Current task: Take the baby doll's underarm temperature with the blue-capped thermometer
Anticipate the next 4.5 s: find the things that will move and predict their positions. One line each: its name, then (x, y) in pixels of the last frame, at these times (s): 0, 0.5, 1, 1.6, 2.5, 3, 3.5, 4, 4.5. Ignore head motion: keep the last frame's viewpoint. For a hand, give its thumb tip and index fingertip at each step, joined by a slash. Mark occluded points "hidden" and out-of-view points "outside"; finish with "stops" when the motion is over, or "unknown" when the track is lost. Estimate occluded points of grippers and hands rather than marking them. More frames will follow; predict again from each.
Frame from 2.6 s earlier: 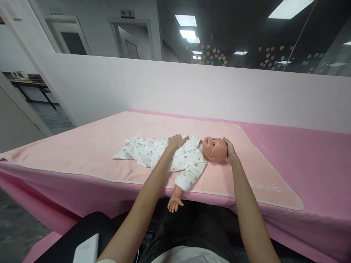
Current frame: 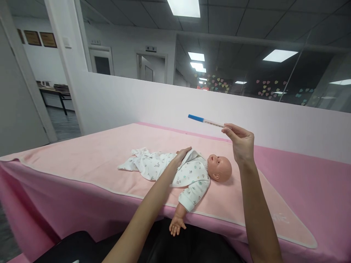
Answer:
blue-capped thermometer: (206, 121) (209, 120) (208, 129) (229, 193) stops
right hand: (223, 129)/(225, 125) (227, 127)/(226, 128) (228, 135)/(226, 138) (241, 199)/(241, 201) (200, 161)/(198, 160) (204, 161)/(200, 159) (202, 162)/(198, 161) stops

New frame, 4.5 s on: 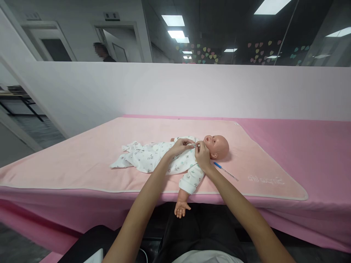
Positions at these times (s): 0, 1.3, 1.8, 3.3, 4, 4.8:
left hand: (195, 146)/(195, 145) (193, 147)/(194, 145) (194, 147)/(194, 143) (193, 143)/(195, 146) (172, 155)/(179, 150) (181, 153)/(184, 149)
right hand: (198, 145)/(195, 145) (195, 148)/(193, 145) (198, 147)/(194, 147) (196, 147)/(194, 142) (185, 149)/(184, 150) (185, 149)/(182, 150)

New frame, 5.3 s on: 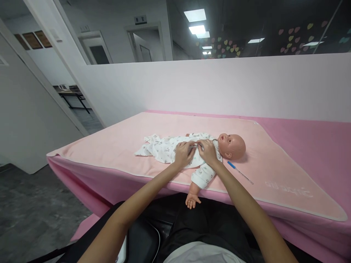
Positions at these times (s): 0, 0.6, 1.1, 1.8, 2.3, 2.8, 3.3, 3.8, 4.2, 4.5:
left hand: (195, 148)/(196, 144) (194, 148)/(195, 144) (195, 147)/(197, 146) (192, 147)/(193, 145) (183, 148)/(187, 147) (183, 148)/(187, 146) (184, 150)/(187, 147) (186, 151)/(189, 145) (186, 150)/(187, 150) (185, 150)/(187, 149)
right hand: (200, 145)/(195, 144) (200, 145)/(195, 145) (200, 144)/(196, 143) (202, 143)/(198, 140) (193, 148)/(189, 148) (188, 148)/(187, 146) stops

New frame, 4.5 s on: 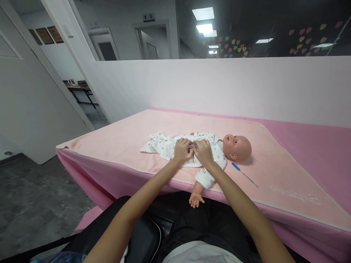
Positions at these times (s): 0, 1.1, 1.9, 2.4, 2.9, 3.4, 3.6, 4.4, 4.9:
left hand: (190, 149)/(191, 148) (189, 150)/(191, 146) (191, 148)/(189, 151) (178, 144)/(176, 147) (188, 153)/(194, 151) stops

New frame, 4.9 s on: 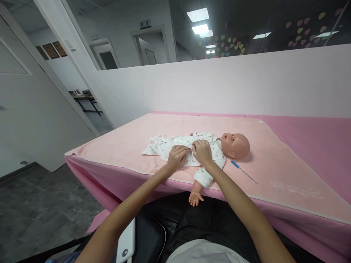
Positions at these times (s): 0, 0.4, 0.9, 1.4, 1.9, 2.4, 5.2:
blue-capped thermometer: (243, 171) (243, 171) (243, 171) (242, 171) (242, 162) (236, 158) hidden
left hand: (185, 153)/(191, 153) (186, 153)/(192, 152) (180, 141)/(185, 138) (181, 138)/(186, 138) (182, 139)/(186, 140) (187, 143)/(189, 144) (188, 143)/(192, 145)
right hand: (194, 145)/(193, 147) (194, 145)/(193, 147) (205, 156)/(202, 150) (253, 177)/(250, 178) (245, 157)/(244, 162) (234, 157)/(236, 159) unknown

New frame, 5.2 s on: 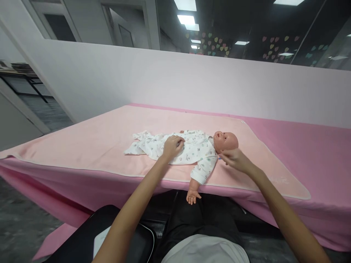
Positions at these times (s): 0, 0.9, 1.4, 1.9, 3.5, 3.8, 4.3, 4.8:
blue-capped thermometer: hidden (267, 125) hidden hidden (230, 166) stops
left hand: (181, 140)/(184, 142) (182, 141)/(184, 142) (182, 141)/(184, 142) (181, 140)/(184, 142) (206, 141)/(206, 139) (207, 141)/(207, 140) (206, 137)/(205, 138) (204, 138)/(205, 137)

